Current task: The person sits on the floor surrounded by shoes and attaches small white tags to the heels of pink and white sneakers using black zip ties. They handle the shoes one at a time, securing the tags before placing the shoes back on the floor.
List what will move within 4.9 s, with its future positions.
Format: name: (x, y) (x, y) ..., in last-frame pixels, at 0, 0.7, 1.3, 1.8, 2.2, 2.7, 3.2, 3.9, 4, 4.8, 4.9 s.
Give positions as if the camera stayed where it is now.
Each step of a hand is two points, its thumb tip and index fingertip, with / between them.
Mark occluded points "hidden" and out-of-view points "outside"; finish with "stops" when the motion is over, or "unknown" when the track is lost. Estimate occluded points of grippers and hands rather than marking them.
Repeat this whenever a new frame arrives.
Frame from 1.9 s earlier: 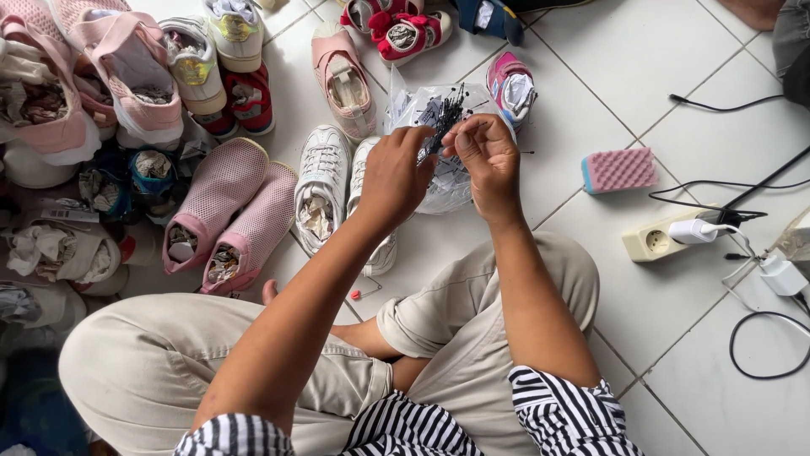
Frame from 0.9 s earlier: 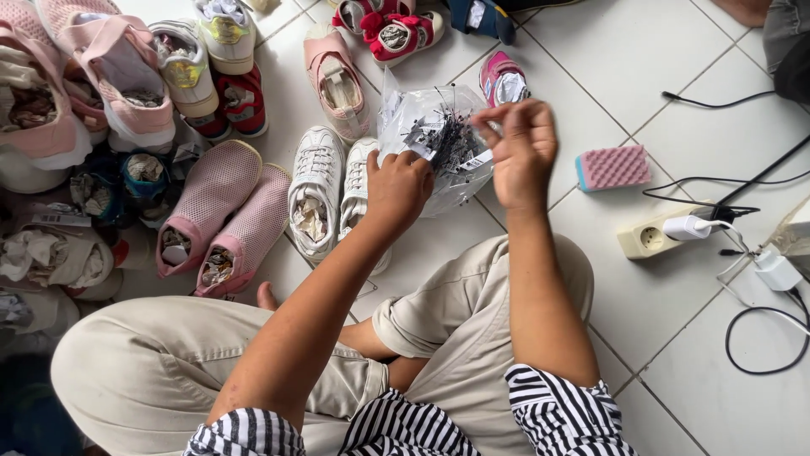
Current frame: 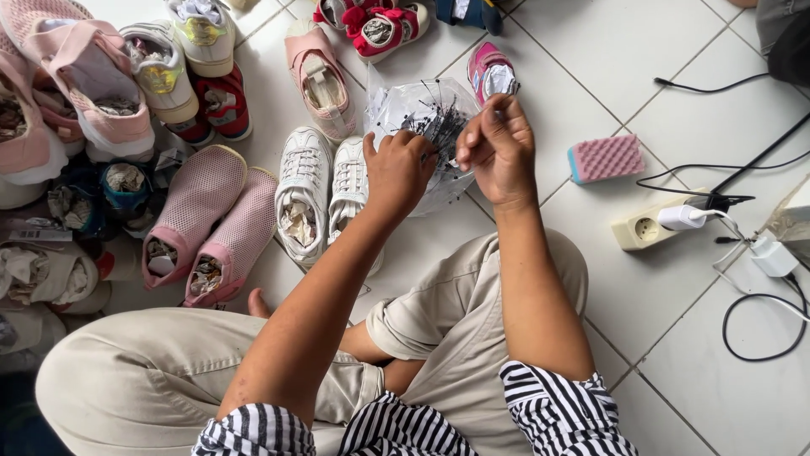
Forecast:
clear plastic bag of tags: (424, 139) (424, 139) (417, 138) (436, 148) (441, 145) (428, 144) (430, 139) (428, 140) (426, 138) stops
single thin zip tie: (494, 111) (451, 209) (427, 263) stops
left hand: (431, 159)/(428, 153) (384, 161)/(378, 134) (411, 205)/(445, 180) (407, 157)/(393, 109) (379, 115)/(390, 81) (357, 106)/(368, 83) (364, 95)/(373, 73) (359, 111)/(369, 85) (358, 111)/(370, 87) (359, 120)/(371, 99) (362, 123)/(374, 100)
right hand: (489, 107)/(489, 106) (415, 240)/(415, 240) (441, 133)/(433, 122) (409, 181)/(411, 173) (435, 157)/(432, 118) (417, 177)/(404, 190) (419, 147)/(420, 130) (399, 127)/(397, 131) (390, 124)/(389, 127) (366, 118)/(363, 118) (363, 119)/(360, 118)

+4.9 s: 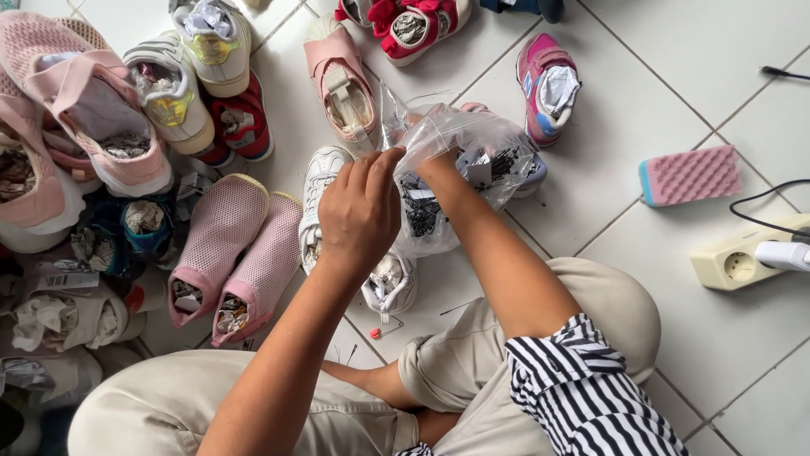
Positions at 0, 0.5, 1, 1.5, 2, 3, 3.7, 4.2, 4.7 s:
clear plastic bag of tags: (461, 171) (463, 171) (445, 188) (421, 210) stops
stack of white paper tags: hidden hidden (416, 175) (438, 202) (370, 285) (355, 282) (334, 250) (330, 257) (372, 270)
left hand: (385, 173)/(400, 148) (377, 149)/(394, 140) (365, 194)/(389, 174) (349, 311)/(368, 286) (363, 281)/(379, 260) (351, 279)/(359, 243) (308, 255)/(326, 243) (309, 264)/(323, 241) (345, 267)/(361, 243)
right hand: (388, 141)/(385, 139) (426, 159)/(422, 151) (443, 159)/(431, 147) (450, 206)/(449, 191) (393, 304)/(362, 301) (363, 302)/(362, 295) (393, 269)/(386, 269) (409, 260)/(408, 249) (396, 277)/(391, 247)

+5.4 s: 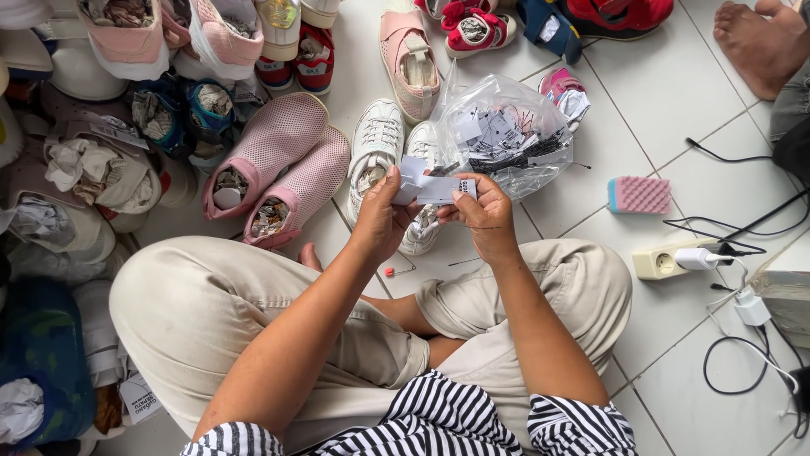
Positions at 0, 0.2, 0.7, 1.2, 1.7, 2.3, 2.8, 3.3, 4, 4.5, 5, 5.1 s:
single thin zip tie: (468, 261) (468, 261) (468, 261) (468, 261) (468, 261) (468, 261) (468, 261) (468, 261) hidden hidden (453, 249) (451, 256)
stack of white paper tags: (421, 185) (409, 178) (404, 177) (397, 175) (391, 171) (413, 163) hidden hidden hidden hidden hidden hidden
white printed tag: (458, 190) (466, 187) (488, 176) (506, 163) (508, 165) (525, 154) (577, 155) (482, 170) (408, 233) stops
left hand: (392, 170)/(409, 168) (391, 165)/(410, 163) (386, 163)/(406, 165) (380, 163)/(401, 167) (373, 159)/(393, 162) (397, 150)/(411, 151) (483, 100)/(454, 119) (470, 202)/(482, 164) (402, 230)/(408, 224) (398, 221)/(403, 217) stops
right hand: (456, 193)/(454, 178) (464, 187)/(462, 175) (504, 165)/(498, 167) (529, 149)/(522, 159) (538, 153)/(517, 154) (542, 154)/(533, 147) (595, 163)/(589, 153) (492, 188)/(493, 169) (459, 261)/(455, 259) (449, 252)/(447, 254) (450, 239)/(453, 237) (447, 242)/(451, 238)

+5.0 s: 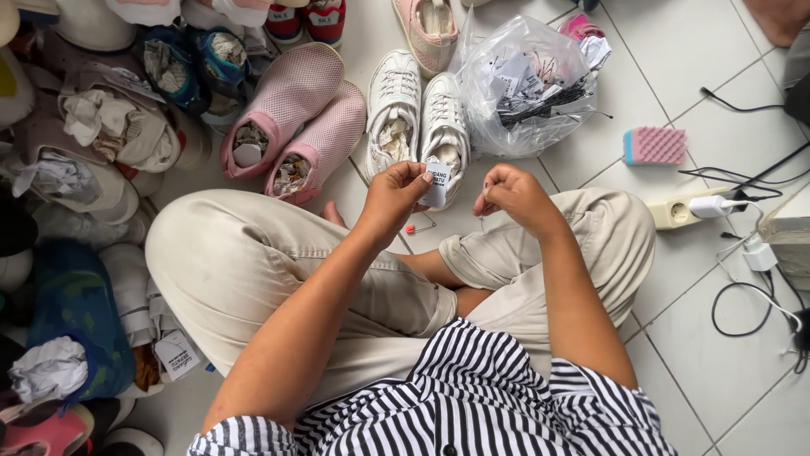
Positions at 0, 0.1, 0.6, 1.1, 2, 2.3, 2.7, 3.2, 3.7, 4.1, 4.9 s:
single thin zip tie: (485, 203) (488, 207) (446, 185) (452, 187) (446, 187) (446, 189) (437, 193) (454, 181) (447, 190) (462, 176) (456, 146)
white printed tag: (435, 184) (436, 182) (447, 183) (447, 191) (446, 206) (439, 207) (435, 213) (467, 198) (448, 206) (465, 184) hidden
left hand: (431, 177)/(433, 174) (431, 176)/(432, 173) (441, 185)/(442, 178) (445, 188)/(448, 183) (444, 184)/(448, 189) (437, 182)/(440, 188) (408, 162)/(415, 165) (430, 174)/(433, 181) (444, 172)/(448, 177) (459, 156)/(464, 162) (453, 125)/(442, 138)
right hand: (482, 192)/(485, 190) (484, 192)/(488, 189) (457, 191)/(456, 191) (459, 192)/(455, 194) (452, 188)/(450, 181) (451, 195)/(452, 186) (451, 203)/(450, 199) (480, 186)/(474, 176) (457, 195)/(456, 192) (475, 176)/(468, 180) (478, 151)/(479, 159)

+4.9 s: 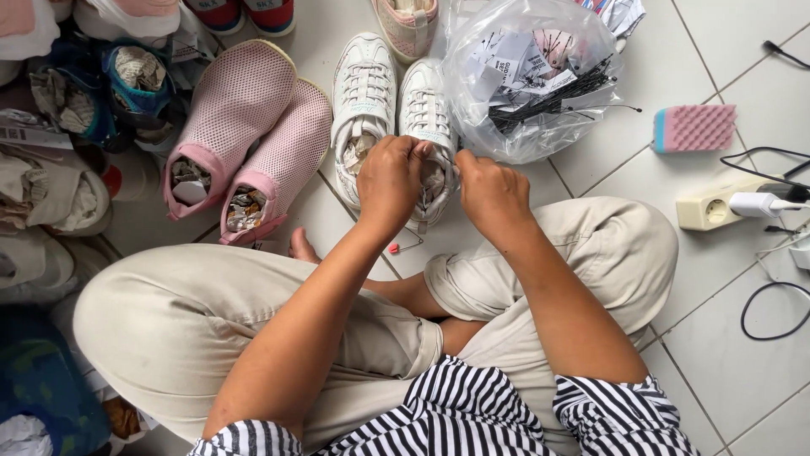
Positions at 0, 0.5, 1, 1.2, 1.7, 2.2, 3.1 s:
right hand: (463, 168)/(466, 176) (467, 158)/(468, 169) (469, 159)/(465, 166) (467, 158)/(463, 166) (460, 155)/(459, 168) (458, 154)/(457, 165) (443, 154)/(444, 160)

